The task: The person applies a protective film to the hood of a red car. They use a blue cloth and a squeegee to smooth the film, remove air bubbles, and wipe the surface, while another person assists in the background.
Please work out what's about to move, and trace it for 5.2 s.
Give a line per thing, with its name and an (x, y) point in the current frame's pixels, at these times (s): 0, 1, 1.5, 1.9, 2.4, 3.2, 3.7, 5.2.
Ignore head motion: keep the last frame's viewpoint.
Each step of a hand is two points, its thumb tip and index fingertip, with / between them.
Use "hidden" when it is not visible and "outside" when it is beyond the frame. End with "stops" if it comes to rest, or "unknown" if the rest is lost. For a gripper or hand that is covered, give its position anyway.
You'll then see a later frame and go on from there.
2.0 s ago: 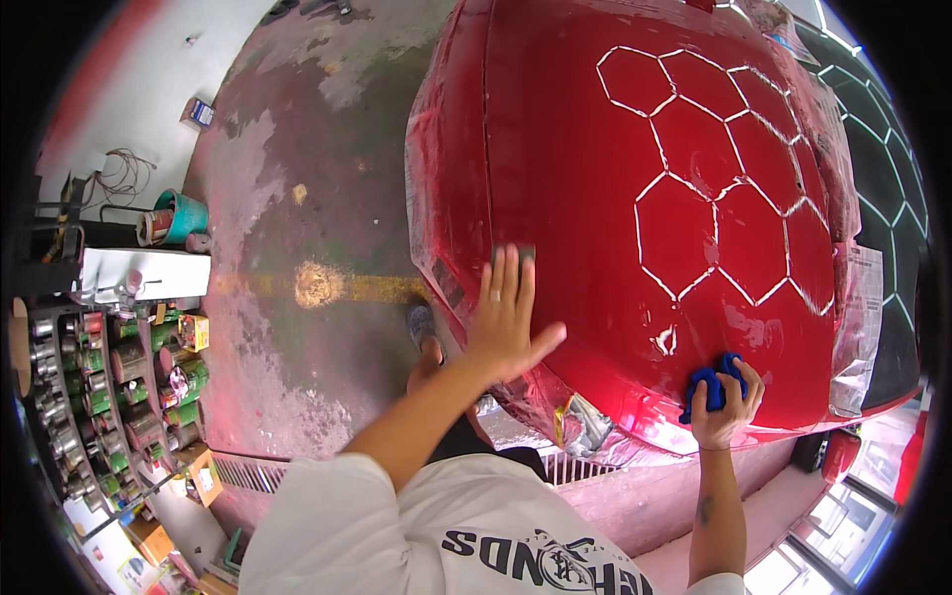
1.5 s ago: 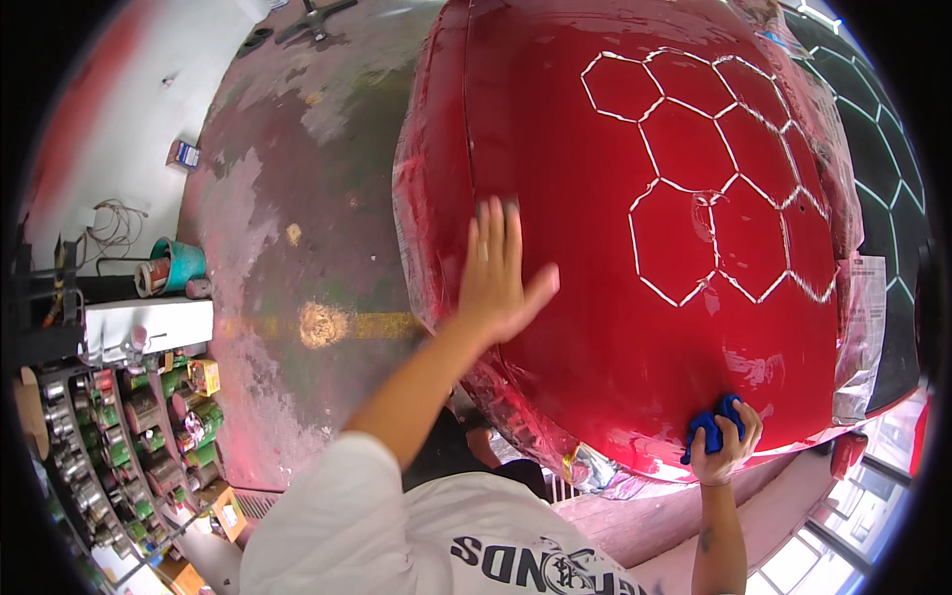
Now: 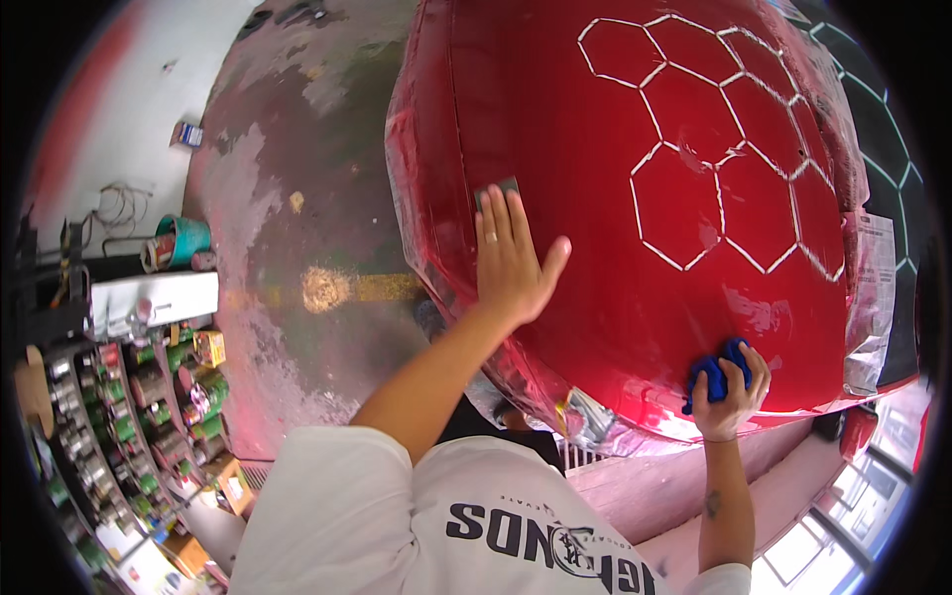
blue cloth: (717, 375) (712, 362) (715, 366) (716, 372) (718, 361) (740, 335) (570, 260) (472, 145)
dark gray squeegee pad: (497, 198) (519, 292) (489, 227) (488, 140) (533, 289) (786, 404) (746, 430) (526, 257)
left hand: (565, 240)/(507, 191) (566, 304)/(511, 268) (539, 271)/(497, 220) (541, 181)/(492, 129) (558, 346)/(548, 290) (743, 377)/(773, 326) (598, 280)/(589, 268) (497, 140)/(459, 110)
right hand: (708, 372)/(724, 362) (703, 360)/(720, 350) (705, 364)/(722, 353) (707, 373)/(724, 361) (712, 356)/(725, 346) (787, 419)/(795, 411) (744, 445)/(777, 403) (501, 304)/(504, 263)

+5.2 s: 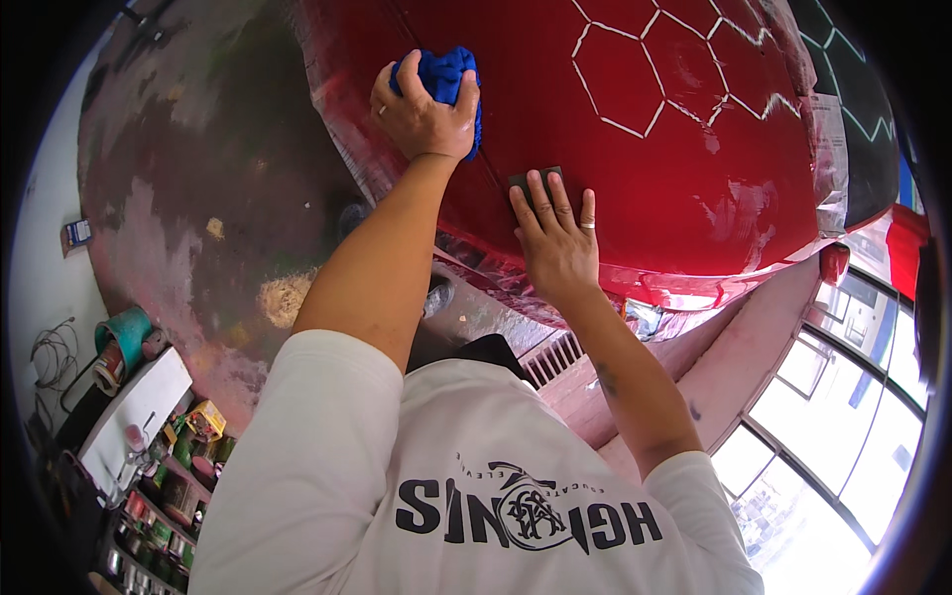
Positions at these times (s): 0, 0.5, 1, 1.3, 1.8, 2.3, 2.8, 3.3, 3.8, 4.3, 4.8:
blue cloth: (443, 89) (440, 90) outside outside outside outside outside outside (459, 17) (576, 286) (488, 380)
dark gray squeegee pad: (538, 190) (550, 226) (540, 197) (447, 21) (441, 4) outside outside outside (564, 407) (409, 496) (442, 458)
left hand: (471, 77)/(415, 54) (470, 78)/(419, 56) outside outside outside outside outside outside (476, 60)/(498, 32) (558, 314)/(578, 322) (511, 379)/(508, 364)
right hand: (528, 244)/(519, 204) (529, 266)/(529, 225) (509, 228)/(508, 183) (432, 83)/(434, 41) (423, 55)/(427, 23) (402, 18)/outside outside outside (533, 412)/(556, 392) (404, 500)/(419, 498) (436, 466)/(445, 460)

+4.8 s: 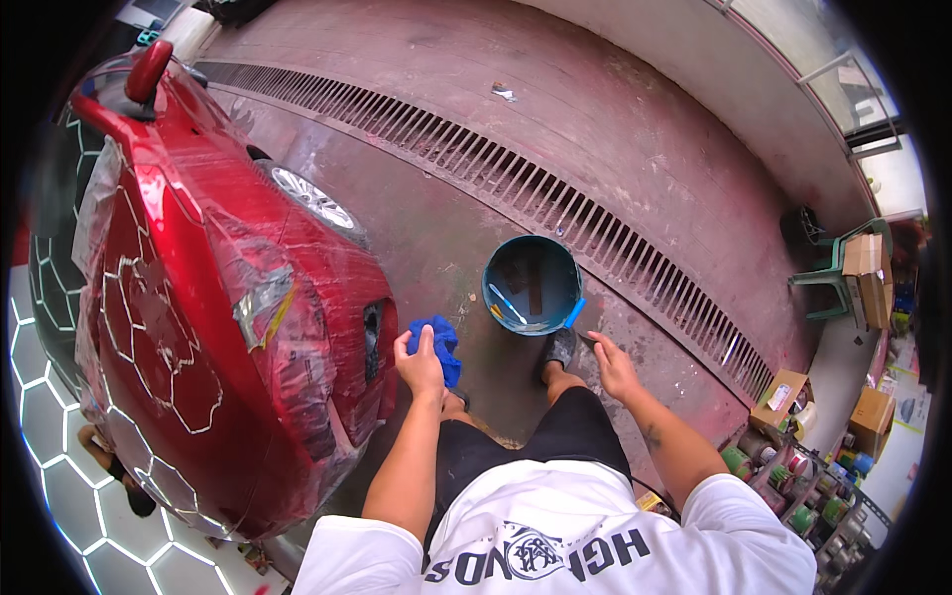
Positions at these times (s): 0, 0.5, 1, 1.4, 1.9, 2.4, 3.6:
blue cloth: (436, 350) (516, 275) (528, 280) (540, 285) (404, 293) (226, 393) (206, 463)
dark gray squeegee pad: (586, 339) (583, 316) (580, 296) (577, 282) hidden hidden hidden
left hand: (424, 327)/(416, 330) (528, 297)/(529, 262) (530, 292)/(517, 283) (549, 284)/(535, 270) (385, 278)/(391, 263) (256, 397)/(232, 381) (226, 470)/(207, 463)
right hand: (597, 347)/(592, 331) (544, 290)/(545, 262) (541, 289)/(543, 288) (570, 293)/(570, 274) (708, 355)/(707, 341) (594, 453)/(598, 437) (288, 498)/(291, 477)

